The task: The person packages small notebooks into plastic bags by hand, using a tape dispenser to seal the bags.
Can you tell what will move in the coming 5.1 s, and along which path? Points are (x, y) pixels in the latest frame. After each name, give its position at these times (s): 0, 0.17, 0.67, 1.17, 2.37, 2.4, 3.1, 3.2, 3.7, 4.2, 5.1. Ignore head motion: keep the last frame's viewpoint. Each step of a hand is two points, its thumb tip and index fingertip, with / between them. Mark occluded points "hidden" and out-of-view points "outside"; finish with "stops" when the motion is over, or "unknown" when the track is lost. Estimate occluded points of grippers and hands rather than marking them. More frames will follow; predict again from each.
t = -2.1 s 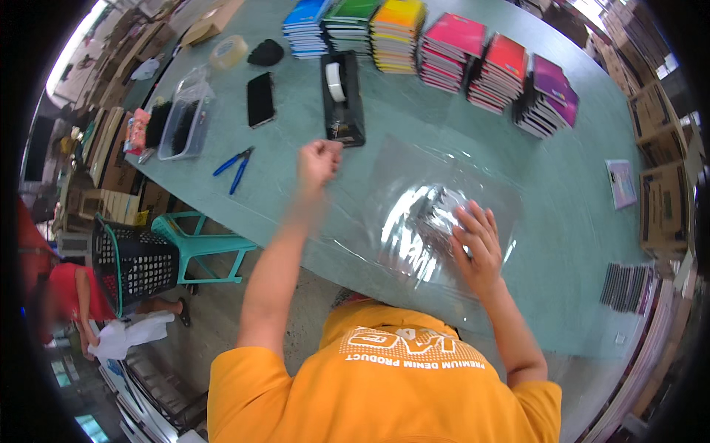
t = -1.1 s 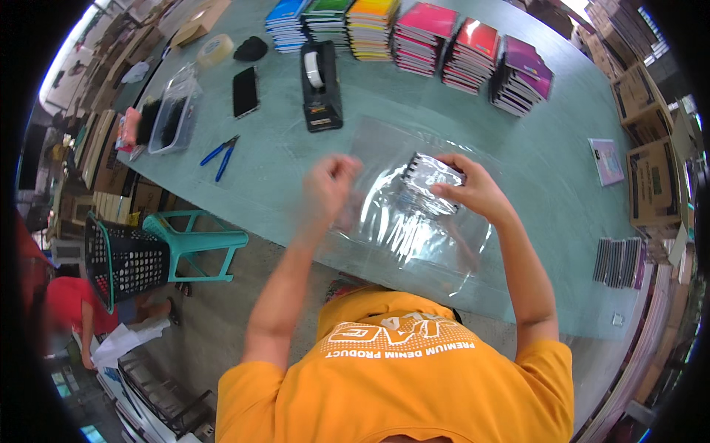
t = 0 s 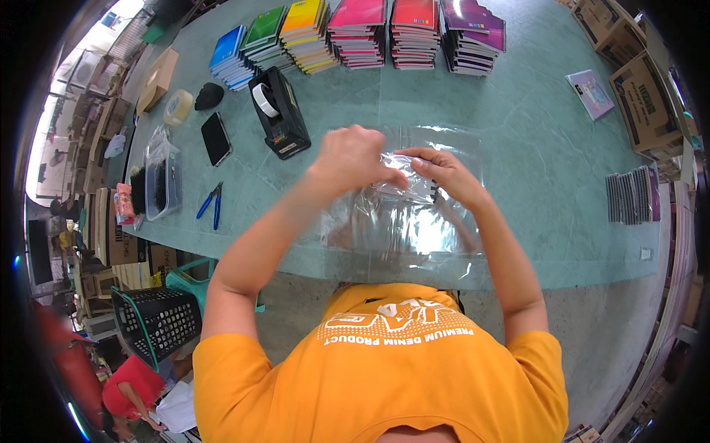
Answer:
plastic-wrapped pack of small notebooks: (408, 179) (410, 177) (410, 172) (396, 174) (389, 181) (392, 177) (394, 177) (397, 177) (396, 176) (396, 169) (398, 168)
left hand: (398, 178)/(366, 159) (366, 224)/(346, 212) (403, 186)/(397, 161) (373, 138)/(391, 149) (426, 140)/(440, 104) (421, 148)/(437, 117) (378, 179)/(393, 176) (387, 176)/(401, 171) (380, 161)/(387, 148) (359, 144)/(362, 126) (399, 190)/(381, 132)
right hand: (411, 162)/(396, 159) (399, 171)/(398, 133) (419, 197)/(432, 142) (416, 158)/(410, 155) (411, 200)/(401, 180) (409, 199)/(400, 180) (413, 201)/(397, 183) (410, 201)/(398, 184) (410, 205)/(393, 191) (413, 198)/(396, 183) (402, 191)/(405, 177)

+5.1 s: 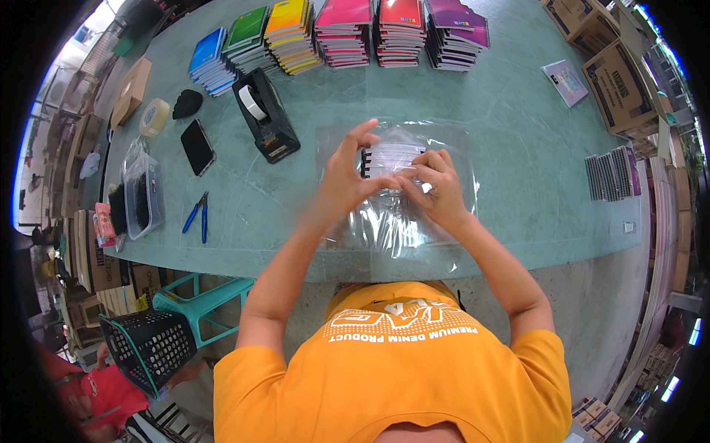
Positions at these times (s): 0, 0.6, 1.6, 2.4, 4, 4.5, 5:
plastic-wrapped pack of small notebooks: (394, 164) (396, 171) (395, 173) (386, 164) (638, 159) (639, 167) (639, 167)
left hand: (398, 186)/(374, 130) (388, 182)/(388, 164) (258, 119)/(261, 134) (388, 185)/(381, 200) (485, 263)/(494, 252) (447, 246)/(455, 234) (212, 76)/(206, 62)
right hand: (398, 187)/(401, 173) (401, 171)/(398, 162) (409, 189)/(378, 167) (400, 188)/(373, 163) (629, 160)/(640, 147) unknown

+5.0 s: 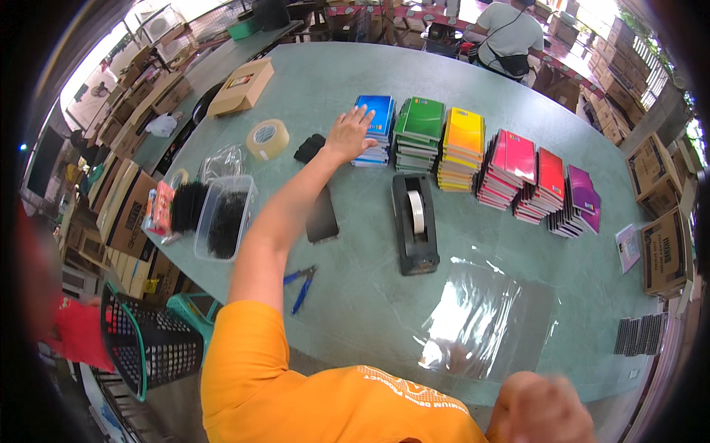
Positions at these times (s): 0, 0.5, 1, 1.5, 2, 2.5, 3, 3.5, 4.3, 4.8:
bunch of assorted colored spiral notebooks: (374, 112) (457, 184) (472, 209) (470, 221) (478, 241) (488, 251) (508, 268) (516, 273) (530, 319) (568, 295)
left hand: (362, 144)/(361, 125) (442, 190)/(433, 181) (452, 205)/(458, 192) (455, 197)/(451, 191) (476, 213)/(477, 206) (477, 214)/(476, 208) (510, 240)/(513, 233) (516, 247)/(514, 235) (554, 239)/(566, 245) (558, 310)/(570, 303)

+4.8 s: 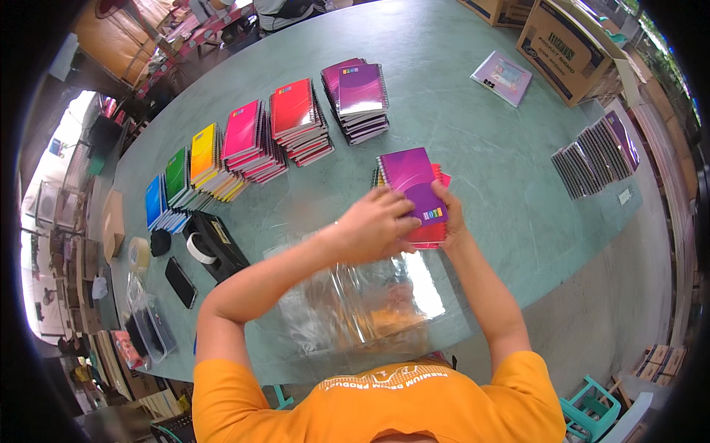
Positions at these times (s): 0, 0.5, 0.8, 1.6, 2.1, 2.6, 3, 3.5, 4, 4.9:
bunch of assorted colored spiral notebooks: (413, 197) (394, 201) (379, 241) (317, 298) (327, 305) (318, 314) (340, 303) (357, 296) (358, 277) (353, 286)
left hand: (401, 229)/(414, 209) (349, 144)/(380, 131) (322, 242)/(369, 217) (332, 317)/(293, 276) (310, 312)/(304, 291) (305, 304)/(298, 259) (342, 322)/(313, 291) (362, 309)/(335, 280) (365, 311)/(342, 275) (355, 298)/(338, 290)
right hand: (430, 190)/(409, 187) (426, 165)/(387, 175) (396, 222)/(365, 218) (320, 330)/(322, 261) (327, 337)/(324, 273) (329, 334)/(323, 268) (335, 325)/(347, 271) (363, 324)/(364, 261) (355, 308)/(370, 265) (351, 284)/(374, 276)

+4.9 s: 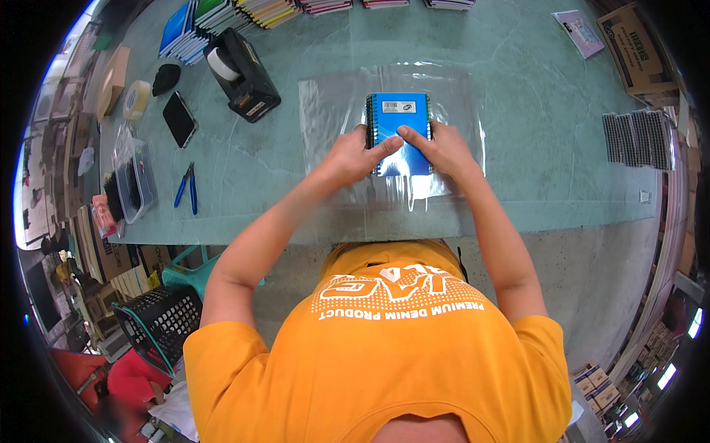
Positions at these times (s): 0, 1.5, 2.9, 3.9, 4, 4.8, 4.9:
clear plastic wrapping sheet: (394, 135) (408, 144) (405, 144) (391, 135) (391, 134) (404, 138) (406, 137)
left hand: (403, 145)/(374, 141) (431, 177)/(425, 179) (403, 97)/(408, 86) (329, 108)/(328, 105) (332, 113)/(330, 111) (401, 161)/(392, 157) (404, 160)/(393, 156)
right hand: (400, 131)/(417, 137) (481, 154)/(468, 172) (397, 174)/(391, 139) (395, 168)/(389, 123) (394, 169)/(390, 123) (410, 158)/(400, 90) (404, 121)/(394, 63)

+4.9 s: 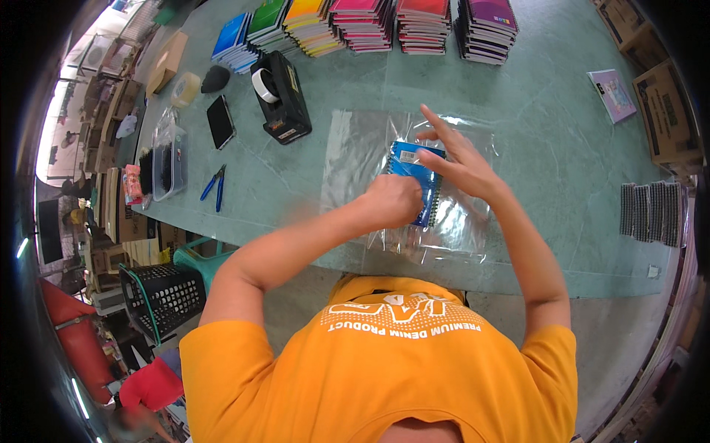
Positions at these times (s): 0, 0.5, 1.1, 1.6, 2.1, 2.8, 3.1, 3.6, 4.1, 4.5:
bunch of assorted colored spiral notebooks: (414, 183) (412, 175) (412, 181) (413, 183) (414, 181) (416, 173) (432, 186) (425, 177) (423, 180) (407, 170)
clear plastic wrapping sheet: (422, 184) (414, 177) (411, 182) (414, 186) (414, 183) (417, 175) (434, 185) (420, 179) (425, 179) (409, 170)
left hand: (412, 207)/(404, 201) (422, 211)/(407, 205) (269, 100)/(273, 112) (337, 144)/(326, 149) (407, 171)/(391, 162) (385, 213)/(417, 194) (412, 206)/(419, 185) (407, 179)/(416, 169) (429, 160)/(439, 154) (398, 193)/(388, 152)
right hand: (416, 172)/(417, 114) (426, 204)/(406, 173) (419, 194)/(421, 177) (418, 196)/(432, 140) (429, 181)/(449, 163) (437, 199)/(440, 173) (442, 199)/(467, 174) (434, 196)/(427, 178) (435, 194)/(427, 183) (411, 201)/(415, 186)

